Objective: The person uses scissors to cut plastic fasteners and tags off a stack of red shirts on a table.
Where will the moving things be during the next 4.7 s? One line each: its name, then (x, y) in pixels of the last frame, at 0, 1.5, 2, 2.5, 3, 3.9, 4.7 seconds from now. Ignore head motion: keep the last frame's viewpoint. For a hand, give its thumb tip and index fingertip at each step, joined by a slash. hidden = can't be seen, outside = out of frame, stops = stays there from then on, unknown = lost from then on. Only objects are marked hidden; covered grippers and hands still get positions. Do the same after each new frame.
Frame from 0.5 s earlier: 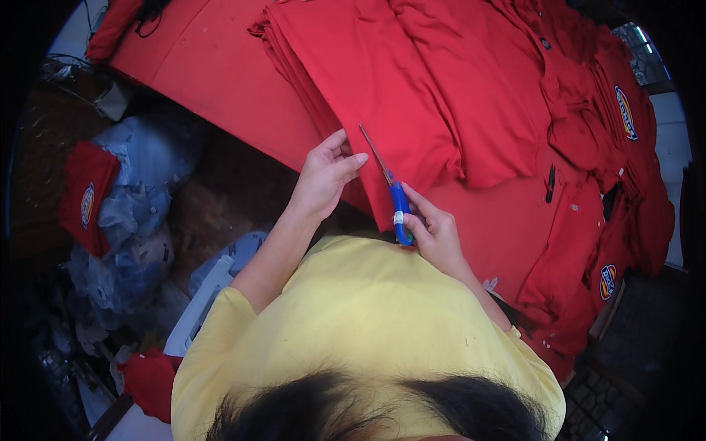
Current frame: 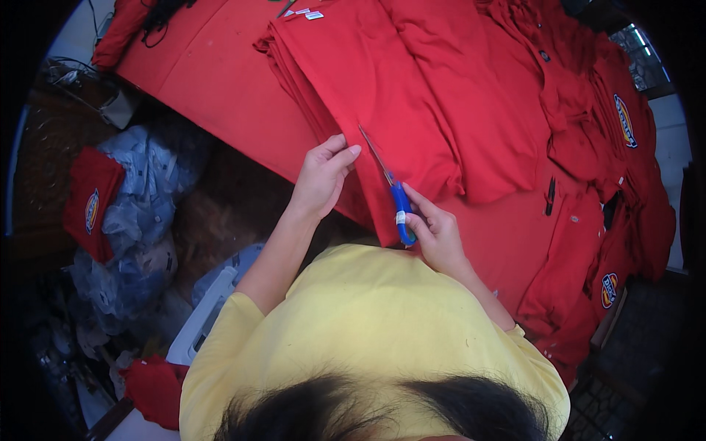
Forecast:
blue-handled scissors: (396, 194) (396, 182) (393, 166) (381, 142) (375, 126) (357, 103) (346, 88)
red shirt: (370, 99) (374, 96) (370, 91) (366, 81) (373, 82) (365, 80) (360, 74)
left hand: (365, 159)/(363, 126) (366, 141)/(367, 116) (362, 131)/(358, 98) (351, 112)/(348, 80) (347, 94)/(341, 64) (325, 72)/(321, 50) (321, 65)/(319, 44)
right hand: (403, 217)/(406, 185) (404, 213)/(404, 184) (402, 193)/(399, 168) (393, 169)/(390, 142) (386, 151)/(384, 123) (367, 123)/(364, 102) (357, 106)/(356, 84)

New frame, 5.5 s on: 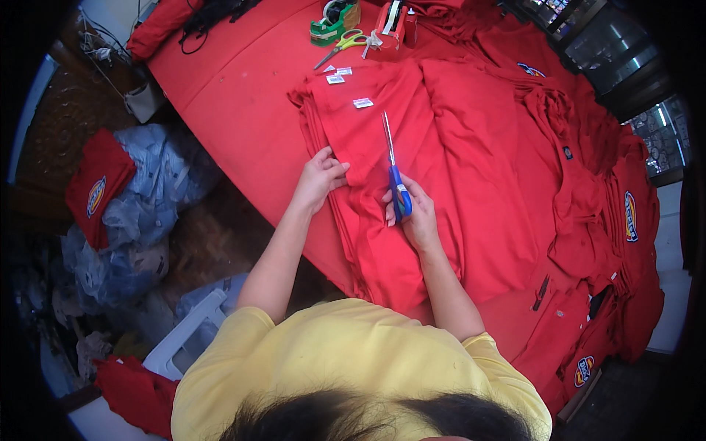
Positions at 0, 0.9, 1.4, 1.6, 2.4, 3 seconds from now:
blue-handled scissors: (394, 173) (410, 275) (390, 268) (575, 225) (448, 249) (443, 297)
red shirt: (383, 174) (390, 197) (392, 226) (476, 167) (489, 255) (489, 255)
red shirt: hidden hidden hidden (381, 204) (381, 204) (396, 225)
left hand: (350, 163)/(332, 147) (396, 191)/(393, 150) (283, 164)/(260, 146) (283, 165)/(263, 147) (365, 240)/(343, 241) (386, 308)/(389, 294)
right hand: (403, 189)/(394, 172) (411, 300)/(426, 264) (394, 288)/(393, 262) (570, 217)/(573, 213) (440, 275)/(455, 252) (429, 317)/(443, 293)

